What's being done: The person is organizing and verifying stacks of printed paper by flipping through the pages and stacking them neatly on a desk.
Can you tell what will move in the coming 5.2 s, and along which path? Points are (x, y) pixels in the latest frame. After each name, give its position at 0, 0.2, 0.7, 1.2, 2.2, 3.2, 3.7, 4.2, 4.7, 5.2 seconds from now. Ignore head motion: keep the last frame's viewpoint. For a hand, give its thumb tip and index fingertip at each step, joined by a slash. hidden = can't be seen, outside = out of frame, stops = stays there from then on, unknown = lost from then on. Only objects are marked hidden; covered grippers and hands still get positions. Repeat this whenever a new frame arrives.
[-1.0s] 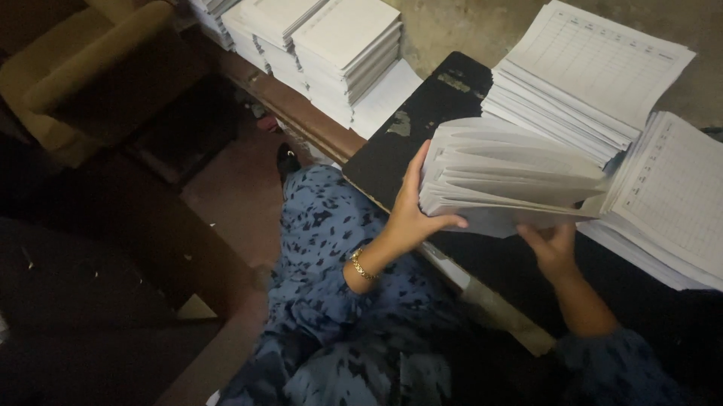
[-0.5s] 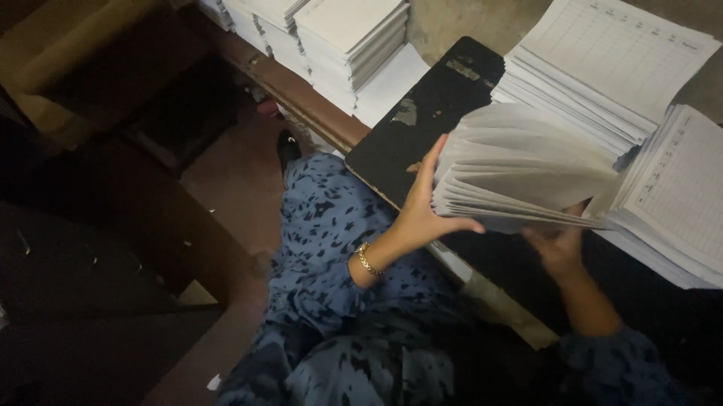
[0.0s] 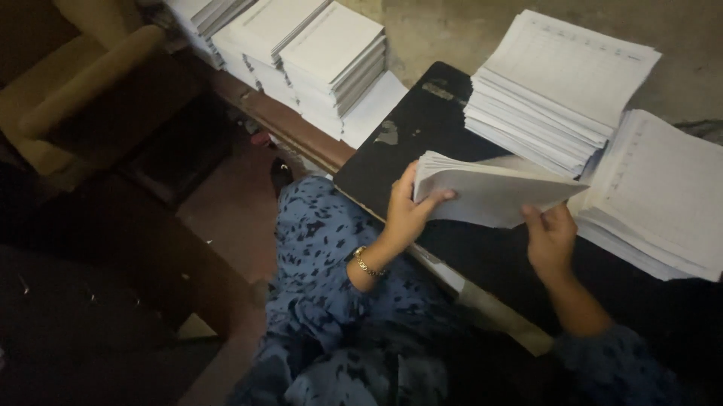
folded bundle of printed sheets: (497, 194) (494, 187) (496, 187) (489, 198) (500, 190) (492, 191) (490, 191) (477, 196) (413, 179) (396, 195)
left hand: (455, 191)/(437, 160) (462, 227)/(426, 146) (466, 235)/(429, 140) (448, 212)/(436, 161) (451, 203)/(432, 155) (440, 206)/(437, 175) (433, 198)/(428, 186) (414, 177)/(421, 186) (438, 183)/(432, 184) (424, 192)/(420, 196)
right hand: (526, 211)/(536, 191) (513, 216)/(544, 184) (502, 226)/(537, 194) (513, 213)/(518, 208) (523, 218)/(533, 198) (526, 207)/(531, 192) (522, 205)/(531, 187) (585, 236)/(655, 205) (445, 199)/(450, 182) (454, 216)/(455, 208)

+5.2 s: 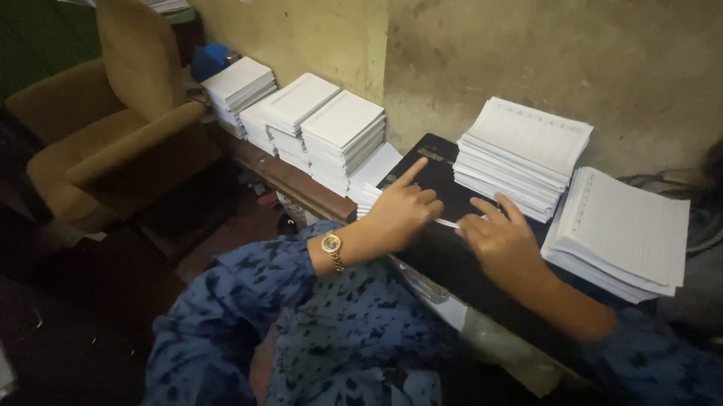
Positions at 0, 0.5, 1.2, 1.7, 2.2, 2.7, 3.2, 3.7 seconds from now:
folded bundle of printed sheets: (412, 214) (378, 191) (418, 221) (439, 232) (470, 230) (426, 280) (458, 280) (411, 301)
left hand: (435, 210)/(432, 213) (363, 174)/(364, 183) (433, 215)/(433, 228) (410, 219)/(398, 226) (337, 189)/(342, 187) (414, 258)/(413, 270) (330, 262)/(345, 235) (392, 296)/(403, 300)
right hand: (459, 231)/(459, 225) (538, 216)/(536, 219) (470, 237)/(465, 231) (504, 238)/(485, 232) (524, 234)/(511, 220) (457, 267)/(450, 261) (521, 278)/(503, 264) (427, 300)/(424, 292)

